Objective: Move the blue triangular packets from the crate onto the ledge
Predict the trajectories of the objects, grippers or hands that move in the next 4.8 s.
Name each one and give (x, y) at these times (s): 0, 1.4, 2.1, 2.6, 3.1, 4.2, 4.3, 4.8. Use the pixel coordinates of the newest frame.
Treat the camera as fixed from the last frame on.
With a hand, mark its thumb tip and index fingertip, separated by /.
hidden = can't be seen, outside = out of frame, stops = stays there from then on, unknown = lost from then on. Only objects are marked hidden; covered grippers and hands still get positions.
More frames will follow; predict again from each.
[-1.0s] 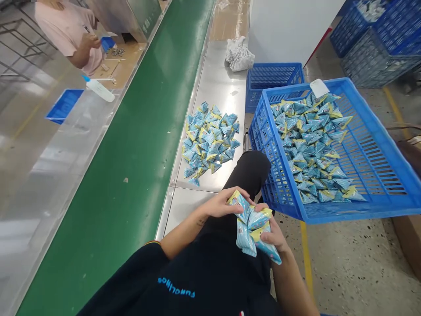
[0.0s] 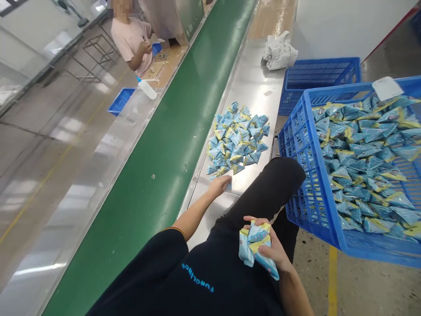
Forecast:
handful of blue triangular packets: (257, 246) (267, 235) (260, 229) (266, 247) (265, 242) (271, 230) (273, 229) (275, 230)
blue triangular packet: hidden hidden (246, 228) (219, 180) (219, 147) hidden hidden hidden
blue triangular packet: hidden hidden hidden hidden hidden (219, 158) (211, 143) (221, 147)
left hand: (230, 180)/(232, 181) (255, 247)/(271, 227) (247, 245)/(258, 213) (219, 181)/(214, 164) (229, 153)/(216, 134) (224, 155)/(217, 149) (222, 148)/(218, 141) (232, 150)/(223, 136)
right hand: (259, 248)/(256, 225) (273, 238)/(274, 219) (261, 227)/(266, 214) (270, 252)/(267, 228) (266, 250)/(265, 225) (264, 225)/(275, 215) (265, 225)/(276, 215) (268, 226)/(280, 216)

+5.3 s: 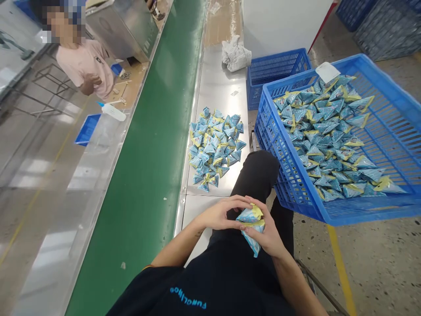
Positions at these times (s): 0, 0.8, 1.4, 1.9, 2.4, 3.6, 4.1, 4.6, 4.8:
blue triangular packet: hidden (254, 235) (265, 218) (199, 157) (201, 126) hidden hidden hidden hidden
left hand: (247, 231)/(256, 208) (203, 162)/(202, 158) (217, 171)/(214, 169) (202, 169)/(197, 160) (206, 127)/(198, 125) (239, 219)/(253, 213) unknown
right hand: (243, 224)/(247, 201) (244, 234)/(246, 196) (266, 205)/(270, 194) (284, 207)/(278, 187) (283, 204)/(278, 189) (298, 158)/(313, 162) (294, 159)/(310, 161) unknown

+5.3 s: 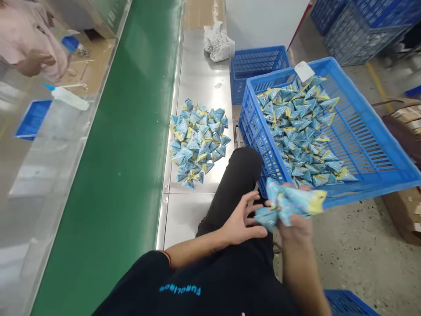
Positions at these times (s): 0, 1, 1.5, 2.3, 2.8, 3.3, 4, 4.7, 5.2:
handful of blue triangular packets: (289, 204) (272, 213) (264, 220) (251, 232) (254, 241) (257, 235) (235, 218) hidden hidden
blue triangular packet: (265, 217) (213, 187) (208, 181) (208, 181) (208, 181) hidden hidden hidden hidden
blue triangular packet: hidden hidden hidden (230, 222) (198, 206) (216, 170) (217, 172) (217, 172) hidden
blue triangular packet: hidden hidden hidden hidden hidden hidden hidden (204, 169) (220, 166)
left hand: (266, 234)/(257, 197) (213, 190)/(214, 184) (226, 207)/(226, 191) (235, 240)/(234, 223) (198, 220)/(194, 201) (215, 176)/(216, 166) (227, 242)/(237, 204) (216, 176)/(213, 170) (222, 167)/(225, 163)
right hand: (290, 213)/(303, 190) (259, 218)/(273, 197) unknown

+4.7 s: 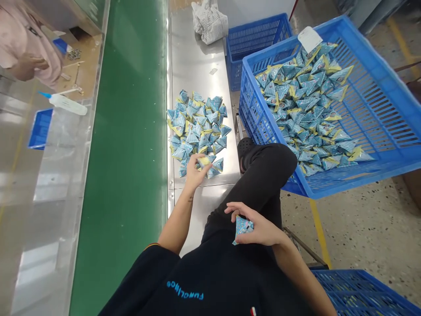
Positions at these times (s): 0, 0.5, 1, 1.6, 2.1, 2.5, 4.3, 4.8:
blue triangular packet: (205, 162) (221, 158) hidden hidden hidden hidden hidden hidden
blue triangular packet: (243, 228) (244, 226) (245, 205) (220, 151) (231, 149) (229, 150) hidden hidden
left hand: (218, 168)/(214, 163) (224, 159)/(226, 154) (241, 233)/(234, 199) (219, 150)/(210, 136) (229, 150)/(235, 145) (227, 152)/(230, 145) (242, 172)/(244, 154) (241, 171)/(246, 151)
right hand: (234, 242)/(224, 208) (235, 237)/(226, 209) (248, 199)/(241, 187) (256, 199)/(254, 181) (264, 192)/(258, 186) (268, 188)/(264, 183) (295, 148)/(304, 152) (276, 158)/(287, 151)

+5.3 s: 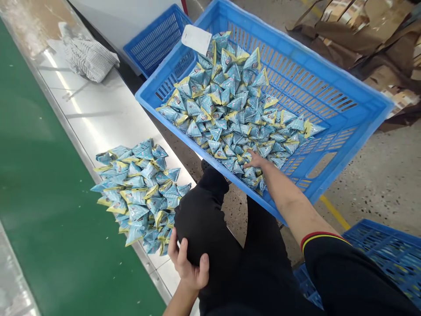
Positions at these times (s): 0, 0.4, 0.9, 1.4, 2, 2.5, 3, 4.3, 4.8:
handful of blue triangular packets: hidden (254, 158) (277, 143) (287, 273) outside outside (240, 311) (219, 298) hidden
blue triangular packet: hidden hidden hidden hidden outside (160, 228) hidden hidden hidden
left hand: (199, 250)/(184, 239) (201, 248)/(186, 239) (201, 248)/(187, 233) (317, 310)/(309, 267) outside (170, 232)/(160, 222) outside (185, 294)/(173, 267) (149, 274)/(139, 266)
right hand: (243, 169)/(247, 151) (253, 163)/(252, 152) (272, 139)/(277, 123) (271, 248)/(275, 210) outside/(240, 299) outside/(241, 309) (232, 315)/(239, 251) outside/(212, 272) outside/(207, 285)

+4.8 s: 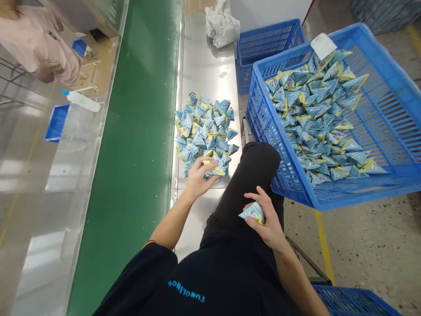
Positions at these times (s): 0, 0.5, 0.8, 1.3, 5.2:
blue triangular packet: (212, 169) (215, 137) hidden hidden hidden
blue triangular packet: (253, 213) (256, 211) (260, 207) (243, 194) hidden
left hand: (212, 164)/(207, 157) (217, 148)/(224, 137) (215, 147)/(210, 130) (231, 187)/(234, 186) (241, 192)/(245, 181)
right hand: (246, 215)/(250, 189) (248, 212)/(249, 195) (253, 208)/(254, 193) (253, 210)/(248, 183) unknown

